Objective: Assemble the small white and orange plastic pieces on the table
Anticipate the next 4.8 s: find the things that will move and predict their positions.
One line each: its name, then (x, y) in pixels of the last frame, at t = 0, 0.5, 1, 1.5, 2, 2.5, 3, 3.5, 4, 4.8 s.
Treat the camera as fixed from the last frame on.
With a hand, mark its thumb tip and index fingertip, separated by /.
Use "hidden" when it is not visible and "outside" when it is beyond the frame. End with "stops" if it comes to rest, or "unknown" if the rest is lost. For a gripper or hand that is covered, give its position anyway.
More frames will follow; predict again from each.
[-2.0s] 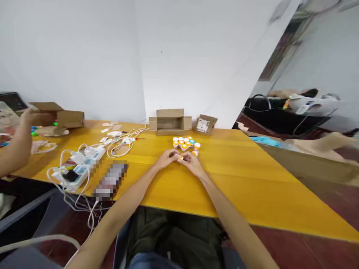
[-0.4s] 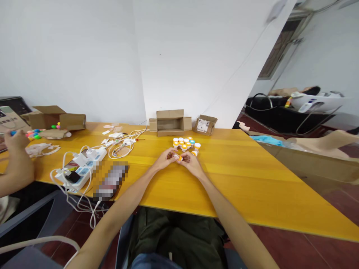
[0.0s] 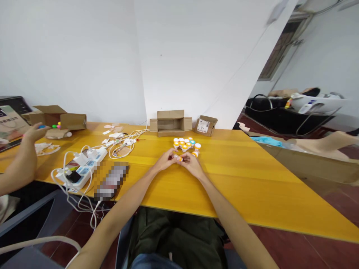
clear plastic cap: hidden hidden hidden hidden hidden (168, 150) (157, 150) stops
left hand: (181, 158)/(179, 155) (181, 157)/(177, 160) (181, 157)/(178, 159) (179, 156)/(173, 161) (180, 154)/(173, 160) (168, 148)/(166, 152) (158, 151)/(157, 150) (179, 156)/(181, 157) (179, 157)/(179, 162) (178, 157)/(179, 163)

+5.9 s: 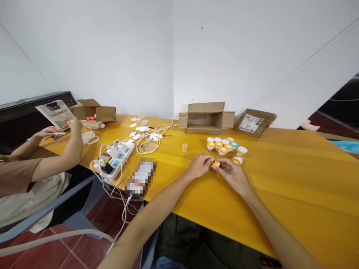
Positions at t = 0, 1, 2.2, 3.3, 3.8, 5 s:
left hand: (211, 160)/(212, 166) (222, 163)/(217, 159) (220, 159)/(216, 158) (224, 163)/(219, 160) (223, 160)/(220, 159) (223, 159)/(215, 160)
right hand: (212, 166)/(211, 163) (214, 164)/(214, 160) (217, 162)/(214, 165) (222, 160)/(220, 171) (221, 159)/(218, 170) unknown

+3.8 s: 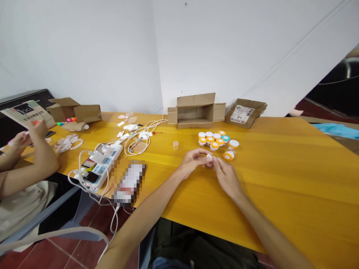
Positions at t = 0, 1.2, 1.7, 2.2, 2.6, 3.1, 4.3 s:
white plastic stem piece: (209, 158) (208, 156) (209, 157) (205, 154) (202, 151) (204, 154) (201, 157)
left hand: (214, 159)/(211, 156) (214, 157)/(206, 158) (215, 157)/(207, 158) (210, 153)/(205, 152) (207, 151)/(204, 150) (208, 155)/(204, 153) (195, 148)/(194, 149)

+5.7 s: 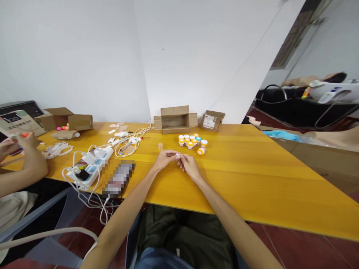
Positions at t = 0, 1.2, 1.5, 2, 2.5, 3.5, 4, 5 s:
white plastic stem piece: (178, 155) (178, 155) (174, 157) (171, 161) (169, 160) (164, 157) (161, 156) (161, 156)
small white plastic nozzle: (174, 154) (173, 152) (170, 153) (168, 151) (167, 150) (166, 152) stops
left hand: (181, 157)/(181, 155) (175, 151)/(175, 150) (170, 151)/(172, 153) (166, 152)/(169, 153) (169, 149)/(171, 152) (167, 154)/(168, 150) (182, 164)/(184, 156) (182, 162)/(183, 159)
right hand: (176, 152)/(177, 162) (176, 153)/(177, 163) (173, 155)/(175, 164) (171, 162)/(171, 165) (170, 162)/(169, 165) (181, 162)/(178, 157) (179, 158)/(179, 155) (177, 159)/(177, 156)

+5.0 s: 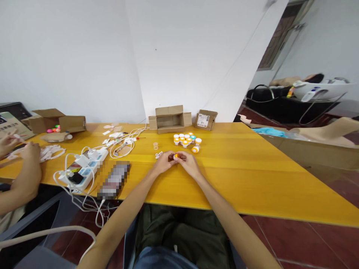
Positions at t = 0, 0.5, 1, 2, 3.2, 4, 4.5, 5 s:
round white plastic cap: (176, 155) (174, 156) (168, 150) (174, 155) (173, 153) (176, 156) (176, 156) (171, 152)
left hand: (178, 161)/(178, 158) (175, 160)/(174, 155) (171, 153)/(168, 148) (178, 160)/(176, 153) (174, 158)/(175, 151) (177, 160)/(178, 153) (178, 161)/(177, 155) (171, 156)/(172, 150)
right hand: (173, 158)/(172, 155) (178, 152)/(177, 151) (175, 161)/(171, 158) (178, 156)/(175, 157) (179, 158)/(177, 158) (177, 156)/(177, 157) (176, 158)/(176, 160) (180, 155)/(181, 157)

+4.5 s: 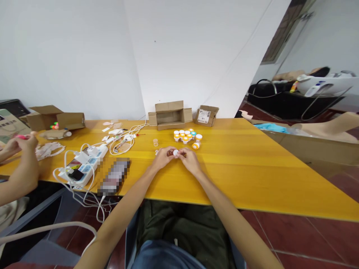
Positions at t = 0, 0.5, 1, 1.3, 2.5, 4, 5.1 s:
round white plastic cap: (176, 152) (171, 148) (169, 147) (169, 147) (155, 137) (171, 149) (174, 152)
tiny white plastic plug: hidden (180, 152) (178, 155) (178, 155) hidden (185, 165) (185, 165)
left hand: (178, 157)/(177, 152) (171, 152)/(172, 146) (169, 151)/(171, 145) (169, 151)/(170, 145) (157, 138)/(154, 135) (172, 152)/(172, 147) (167, 153)/(171, 150)
right hand: (176, 154)/(176, 156) (180, 151)/(181, 154) (179, 154)/(178, 154) (178, 156)/(174, 156) (156, 156)/(158, 144) (178, 139)/(176, 143) (172, 152)/(171, 154)

